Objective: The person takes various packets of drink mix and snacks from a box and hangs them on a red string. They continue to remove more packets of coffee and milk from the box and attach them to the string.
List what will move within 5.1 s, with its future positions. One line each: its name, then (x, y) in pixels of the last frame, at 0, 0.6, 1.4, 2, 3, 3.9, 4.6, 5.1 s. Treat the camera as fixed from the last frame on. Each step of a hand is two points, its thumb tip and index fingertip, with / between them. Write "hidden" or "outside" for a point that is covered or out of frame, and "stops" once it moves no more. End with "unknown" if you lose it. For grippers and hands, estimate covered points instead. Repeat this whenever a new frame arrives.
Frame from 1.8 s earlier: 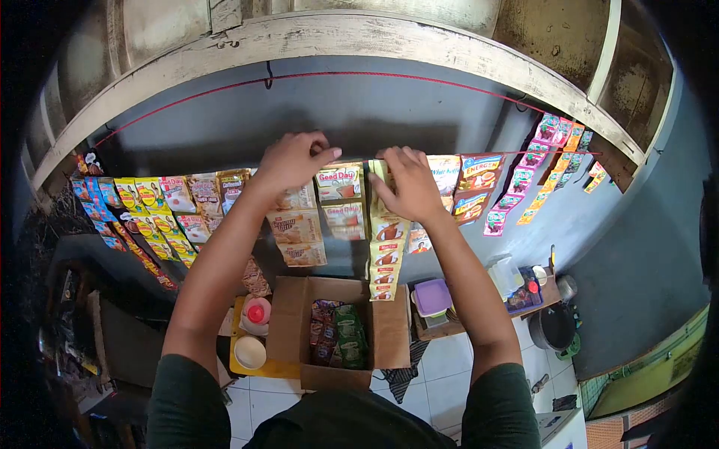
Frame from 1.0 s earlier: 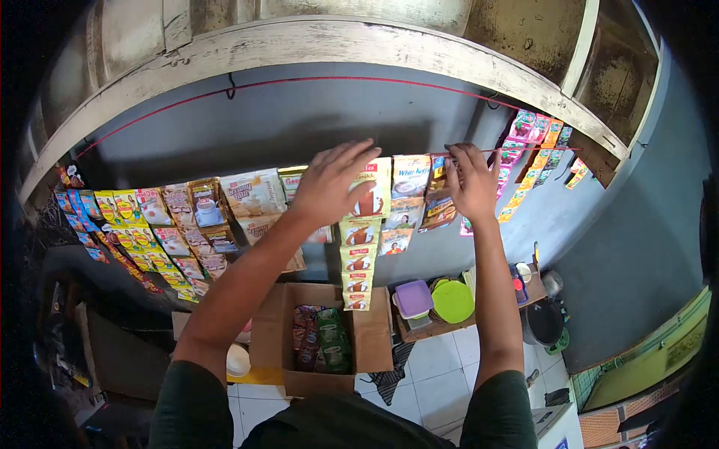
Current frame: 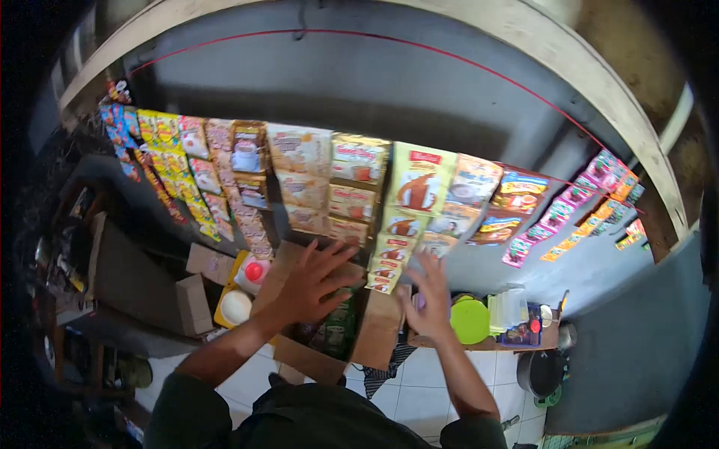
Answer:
left hand: (346, 294)/(358, 275) (238, 348)/(239, 332) (286, 349)/(287, 333) (286, 350)/(287, 334) (284, 350)/(286, 333) (275, 313)/(277, 311) (242, 317)/(260, 320) (236, 326)/(248, 329)
right hand: (406, 290)/(409, 265) (253, 350)/(254, 337) (331, 334)/(340, 331) (334, 342)/(342, 334) (313, 302)/(317, 300) (290, 323)/(287, 305) (304, 324)/(306, 315) (314, 331)/(316, 320)

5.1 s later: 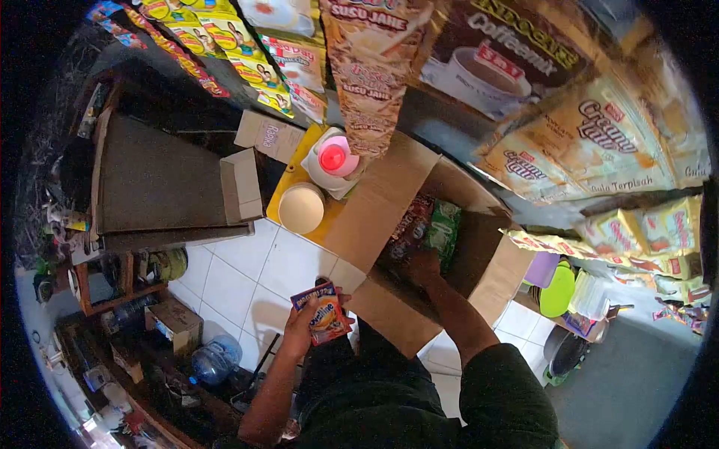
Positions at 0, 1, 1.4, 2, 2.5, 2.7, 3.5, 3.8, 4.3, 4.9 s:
orange and blue Ovaltine sachet strip: (321, 313) (318, 307) (299, 312) (201, 353) (179, 400) (163, 391) (168, 383) (136, 367) (123, 392) hidden
wide red and black Kapal Api sachet strip: hidden hidden (420, 258) (363, 390) (233, 423) (227, 417) (216, 435) (252, 442) (256, 383) hidden
left hand: (314, 294)/(330, 287) (314, 299)/(325, 294) (298, 308)/(309, 295) (187, 333)/(218, 320) (201, 410)/(201, 385) (196, 414)/(192, 391) (190, 404)/(185, 370) (134, 376)/(147, 352) (135, 406)/(135, 375) unknown
right hand: (406, 262)/(410, 245) (409, 228)/(411, 229) (431, 251)/(429, 252) (405, 416)/(425, 393) (235, 433)/(242, 415) (240, 436)/(234, 403) outside/(193, 413) outside/(221, 397) (237, 399)/(273, 304) unknown

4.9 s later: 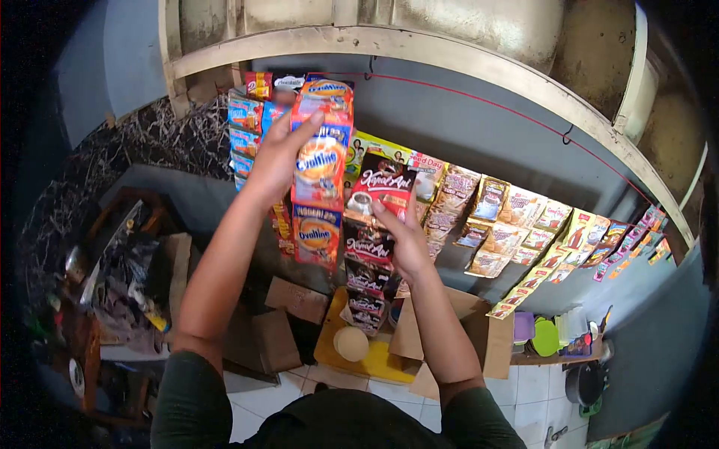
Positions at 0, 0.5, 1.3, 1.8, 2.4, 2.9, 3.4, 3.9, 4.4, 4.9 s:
orange and blue Ovaltine sachet strip: (320, 171) (330, 118) (329, 118) (345, 100) (322, 91) stops
wide red and black Kapal Api sachet strip: (371, 236) (356, 194) (404, 187) (404, 179) (402, 178) (429, 164) (429, 167) (397, 163) (401, 155) (392, 154)
left hand: (318, 115)/(329, 112) (338, 53)/(335, 48) (328, 95)/(331, 77) (335, 85)/(342, 65) (364, 129)/(363, 105) (379, 71)/(382, 60) (385, 74)/(385, 66) (406, 134)/(406, 127) (403, 74)/(404, 82) (393, 173)/(395, 167)
right hand: (378, 204)/(401, 180) (365, 155)/(396, 146) (420, 149)/(426, 126) (424, 132)/(424, 113) (415, 139)/(419, 114) (436, 159)/(440, 130) (437, 143)/(439, 127) (436, 75)/(430, 76) (424, 92)/(435, 81) (416, 91)/(429, 87)

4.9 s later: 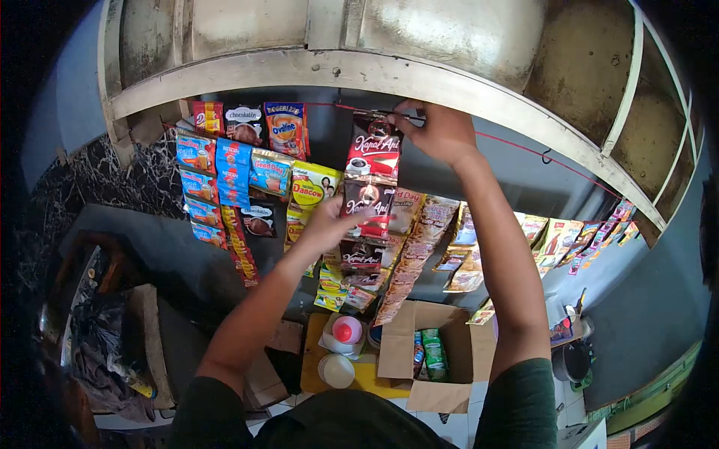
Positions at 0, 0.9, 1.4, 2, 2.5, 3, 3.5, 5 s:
wide red and black Kapal Api sachet strip: (368, 193) (377, 146) (378, 147) (378, 144) (378, 144) (377, 146) (384, 145) (322, 141)
left hand: (371, 213)/(370, 205) (365, 166)/(354, 151) (343, 137)/(322, 126) (362, 172)/(353, 165) (370, 168)/(358, 166) (338, 120)/(338, 103) (319, 107)/(315, 92) (265, 149)/(256, 107)
right hand: (393, 119)/(406, 112) (398, 113)/(404, 105) (401, 113)/(407, 105) (402, 116)/(409, 109) (401, 121)/(406, 115) (399, 128)/(404, 121) (403, 117)/(409, 112) (332, 143)/(334, 114)

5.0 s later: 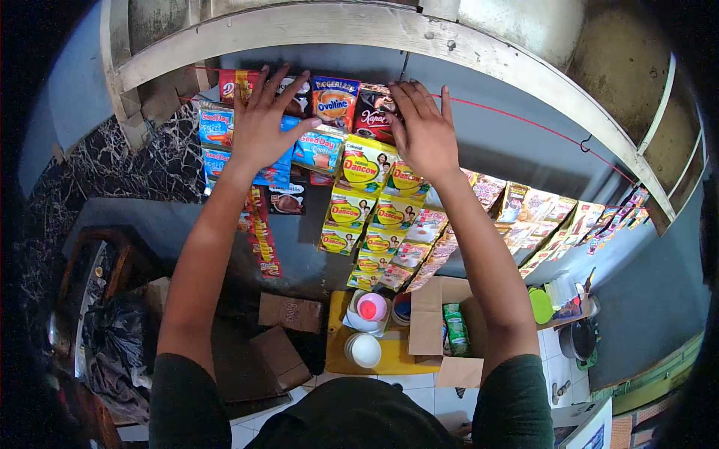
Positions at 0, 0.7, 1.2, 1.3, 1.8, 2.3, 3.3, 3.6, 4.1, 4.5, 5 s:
narrow red and black Kapal Api sachet strip: hidden hidden (451, 333) (451, 333) (431, 339) (442, 342) (474, 349) (458, 353) (443, 366) stops
left hand: (314, 121)/(305, 74) (399, 328)/(401, 320) (450, 367)/(448, 361) (455, 369)/(453, 363) (444, 377)/(441, 372) (452, 361)/(449, 356) (472, 327)/(469, 321) (463, 345)/(458, 338) (445, 375)/(442, 371) stops
right hand: (393, 117)/(397, 86) (426, 339)/(426, 332) (471, 344)/(470, 339) (473, 342)/(472, 338) (432, 346)/(433, 337) (451, 335)/(449, 334) (495, 356)/(489, 357) (485, 326)/(477, 329) (428, 338)/(424, 332) (429, 338)/(429, 331) (427, 327)/(432, 330)

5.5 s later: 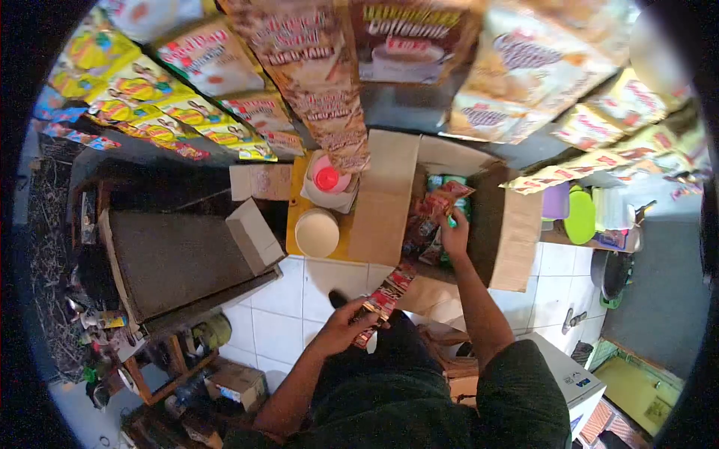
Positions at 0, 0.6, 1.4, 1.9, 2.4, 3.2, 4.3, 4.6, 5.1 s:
narrow red and black Kapal Api sachet strip: (388, 295) (279, 323) (183, 377) (77, 347) hidden hidden hidden hidden hidden
red Good Day sachet strip: (440, 201) (399, 361) (234, 437) (177, 413) (53, 238) (69, 219) hidden hidden hidden
left hand: (377, 318)/(381, 310) (259, 371)/(259, 340) (147, 401)/(139, 389) unknown
right hand: (443, 212)/(444, 211) (432, 325)/(431, 331) (253, 425)/(253, 402) (214, 412)/(207, 379) (62, 181)/(76, 103) (137, 135)/(184, 19) unknown

